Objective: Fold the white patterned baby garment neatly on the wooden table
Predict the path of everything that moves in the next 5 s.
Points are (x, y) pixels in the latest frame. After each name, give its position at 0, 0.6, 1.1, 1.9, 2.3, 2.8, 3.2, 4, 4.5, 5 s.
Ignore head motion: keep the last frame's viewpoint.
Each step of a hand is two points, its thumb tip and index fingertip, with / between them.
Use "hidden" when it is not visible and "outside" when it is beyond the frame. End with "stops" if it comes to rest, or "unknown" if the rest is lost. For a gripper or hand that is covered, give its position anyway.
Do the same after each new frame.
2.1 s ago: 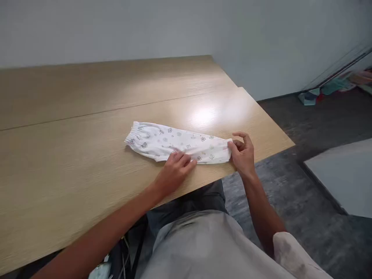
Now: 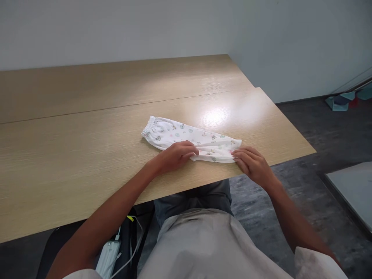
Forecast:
white patterned baby pants: (191, 138) (190, 140) (190, 140) (191, 141) (191, 142) (180, 142) (173, 150) stops
left hand: (195, 153)/(199, 156) (196, 161)/(200, 164) (196, 158)/(200, 161) (197, 161)/(202, 161) (200, 166)/(198, 168) (169, 159)/(178, 157) (165, 168)/(168, 155) (165, 167)/(168, 156) (165, 168)/(168, 157) (164, 169)/(171, 158)
right hand: (235, 159)/(231, 159) (237, 160)/(233, 159) (207, 164)/(206, 168) (201, 160)/(201, 163) (217, 163)/(216, 162) (199, 198)/(193, 196) (183, 161)/(182, 164) (179, 146)/(177, 144) (181, 138)/(181, 142) (189, 151)/(182, 154)

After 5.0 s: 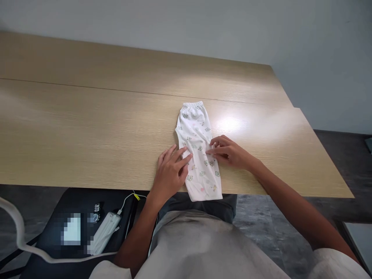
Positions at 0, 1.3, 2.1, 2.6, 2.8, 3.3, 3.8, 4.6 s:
white patterned baby pants: (198, 149) (199, 147) (199, 148) (200, 149) (201, 150) (200, 155) (198, 153) (186, 150)
left hand: (185, 165)/(194, 156) (185, 164)/(193, 156) (187, 165)/(193, 156) (196, 179)/(195, 156) (198, 182)/(195, 156) (204, 188)/(194, 157) (199, 187)/(195, 157) (171, 176)/(180, 158)
right hand: (213, 155)/(206, 155) (217, 177)/(211, 179) (210, 218)/(208, 201) (198, 217)/(197, 198) (211, 210)/(209, 194) (218, 213)/(221, 213) (190, 200)/(191, 170) (204, 139)/(200, 141)

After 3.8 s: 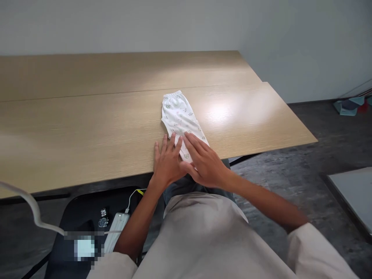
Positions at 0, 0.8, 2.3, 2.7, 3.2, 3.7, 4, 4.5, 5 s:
white patterned baby pants: (184, 129) (175, 133) (159, 133) (161, 133) stops
left hand: (193, 161)/(183, 137) (166, 157)/(170, 140) (160, 152)/(156, 133) unknown
right hand: (182, 164)/(179, 142) (188, 120)/(185, 123) (177, 129)/(175, 133) (180, 126)/(174, 128) (178, 120)/(178, 125) (183, 99)/(183, 98) (182, 105)/(188, 104) (181, 98)/(185, 103) (188, 99)/(186, 102)

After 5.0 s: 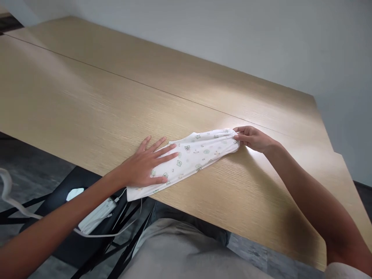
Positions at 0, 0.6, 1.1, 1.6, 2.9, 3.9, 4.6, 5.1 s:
white patterned baby pants: (187, 157) (188, 158) (185, 160) (185, 159) (182, 158) (182, 156) (177, 159) (177, 158)
left hand: (169, 179)/(180, 155) (168, 178)/(180, 155) (168, 178)/(179, 155) (169, 180)/(179, 156) (164, 185)/(175, 155) (165, 186)/(172, 149) (164, 205)/(170, 180) (187, 210)/(184, 178)
right hand: (233, 138)/(228, 138) (236, 152)/(231, 144) (226, 140)/(230, 146) (222, 132)/(223, 135) (182, 180)/(175, 156) (189, 157)/(186, 138) (177, 157)/(172, 138) (182, 169)/(175, 148)

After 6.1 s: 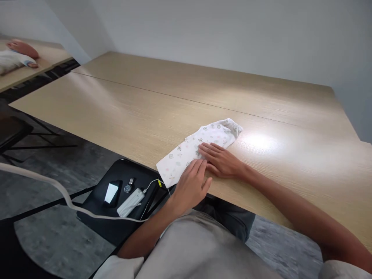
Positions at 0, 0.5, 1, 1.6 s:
white patterned baby pants: (198, 148) (200, 149) (201, 146) (227, 155)
left hand: (210, 179)/(209, 163) (181, 193)/(183, 178) (199, 181)/(197, 160) (276, 208)/(278, 202)
right hand: (207, 164)/(199, 147) (226, 149)/(222, 133) (207, 140)/(207, 125) (222, 129)/(212, 117)

